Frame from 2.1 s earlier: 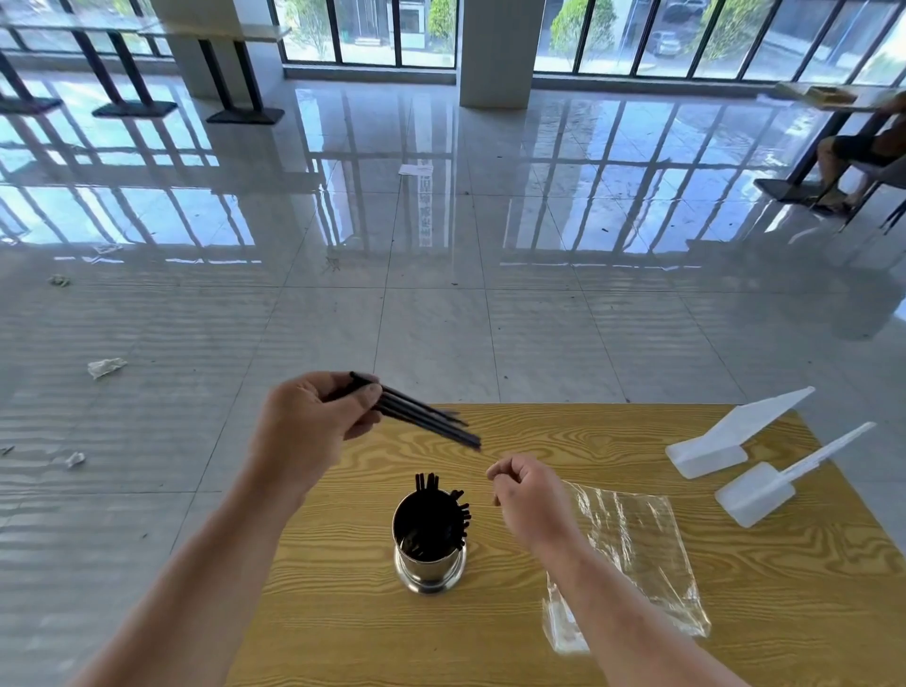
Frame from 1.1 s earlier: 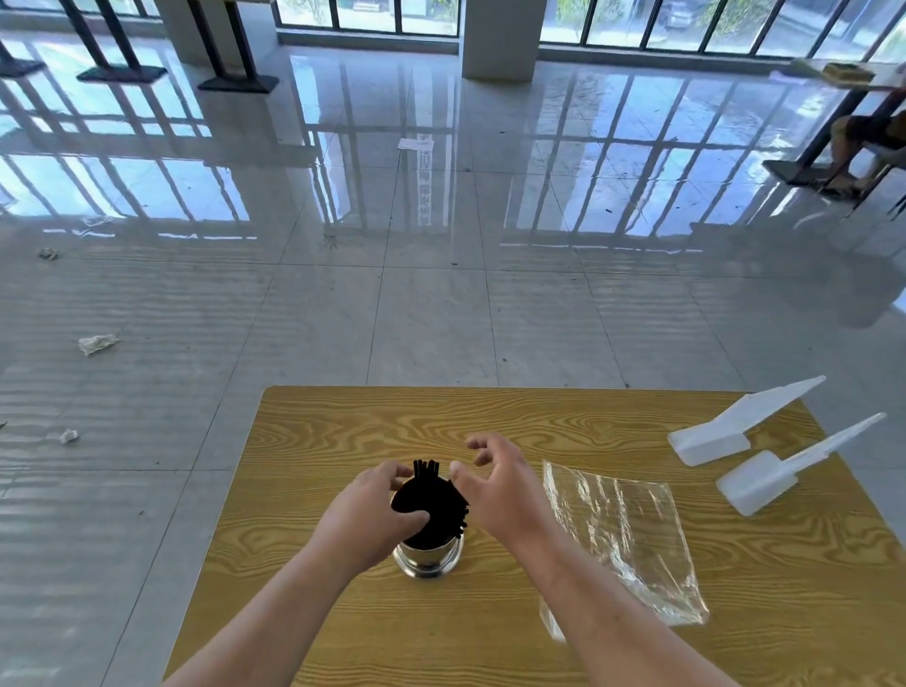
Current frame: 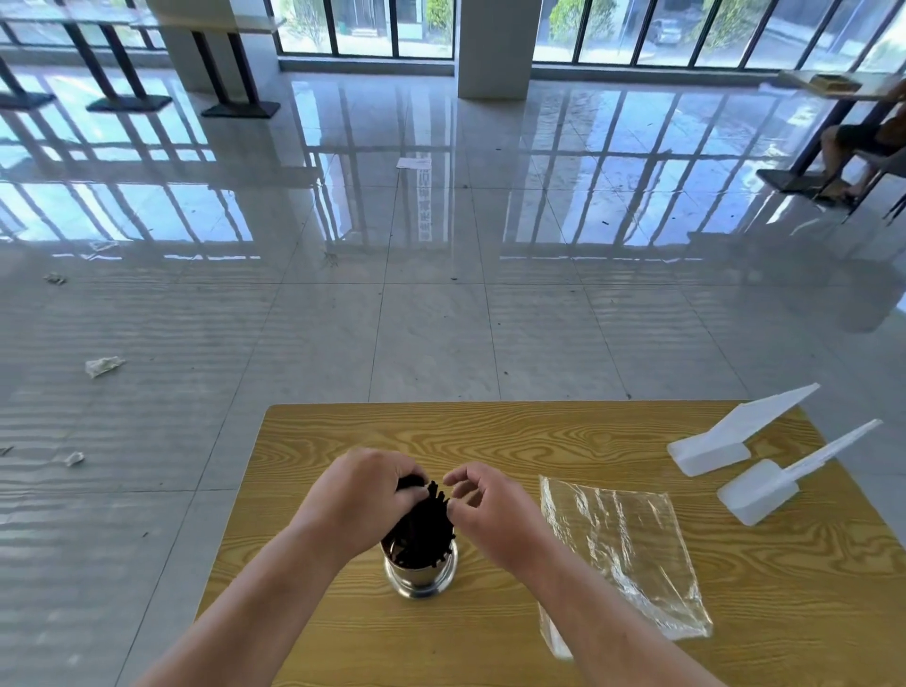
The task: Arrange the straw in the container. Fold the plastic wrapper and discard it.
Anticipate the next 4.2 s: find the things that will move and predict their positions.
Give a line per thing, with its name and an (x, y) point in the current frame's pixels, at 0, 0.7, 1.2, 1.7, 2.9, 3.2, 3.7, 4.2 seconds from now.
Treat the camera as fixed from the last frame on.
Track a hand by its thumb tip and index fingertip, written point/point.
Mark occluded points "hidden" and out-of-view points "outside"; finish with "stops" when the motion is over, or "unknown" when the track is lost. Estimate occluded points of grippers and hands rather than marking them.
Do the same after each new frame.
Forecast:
bunch of black straws: (422, 513) (412, 434) (432, 492) (437, 502) (440, 485) (415, 522) stops
clear plastic wrapper: (623, 561) (623, 561) (623, 561) (623, 561) (623, 561) (413, 415) (421, 419) (431, 429)
left hand: (423, 486)/(427, 482) (414, 411)/(410, 399) (425, 432)/(435, 458) (437, 446)/(444, 472) (384, 429)/(384, 420) (415, 461)/(409, 421) (422, 466)/(410, 422) (425, 476)/(417, 438)
right hand: (445, 502)/(440, 487) (400, 449)/(396, 464) (394, 460)/(369, 479) (402, 476)/(373, 497) (411, 477)/(432, 504) (410, 474)/(402, 481) (453, 436)/(461, 421) (477, 468)/(490, 458)

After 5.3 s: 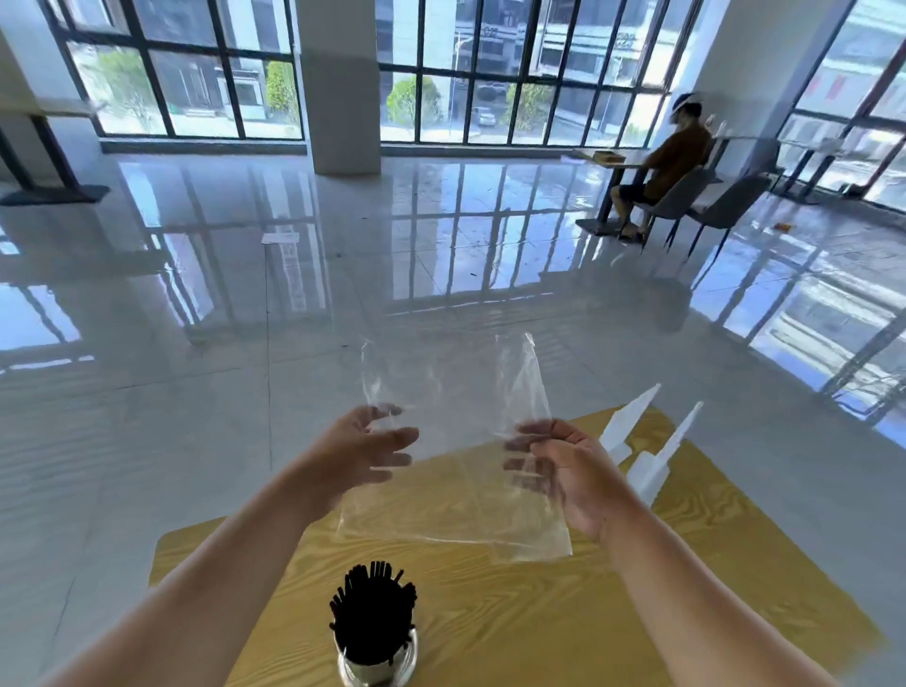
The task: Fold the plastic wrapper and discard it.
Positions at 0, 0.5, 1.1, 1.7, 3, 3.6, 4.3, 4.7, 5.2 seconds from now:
clear plastic wrapper: (456, 446) (600, 464) (696, 442) (795, 455) (843, 549) (858, 542) (833, 638) (839, 660) outside
left hand: (420, 435)/(401, 412) (506, 431)/(525, 428) (626, 386)/(575, 405) (768, 466)/(752, 461) (796, 522)/(798, 477) (812, 549)/(793, 525) (800, 661)/(796, 661) outside/(789, 669) (767, 682)/(734, 618)
right hand: (528, 453)/(515, 433) (670, 460)/(658, 445) (763, 458)/(772, 440) (802, 475)/(787, 472) (861, 539)/(822, 548) (891, 521)/(839, 503) (807, 643)/(797, 614) (838, 669)/(833, 658) outside

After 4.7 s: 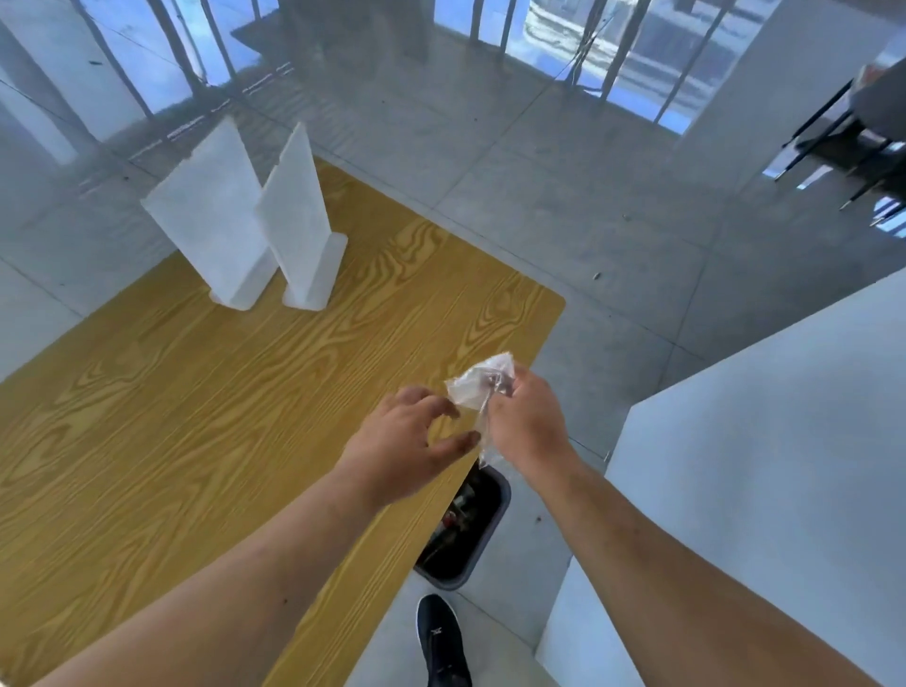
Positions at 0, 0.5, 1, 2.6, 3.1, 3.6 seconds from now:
clear plastic wrapper: (483, 390) (505, 407) (517, 444) hidden hidden hidden
left hand: (477, 432)/(459, 414) (458, 427)/(428, 378) (461, 432)/(430, 380) (462, 437)/(435, 384) stops
right hand: (493, 391)/(480, 389) (495, 423)/(513, 432) (501, 436)/(515, 460) unknown

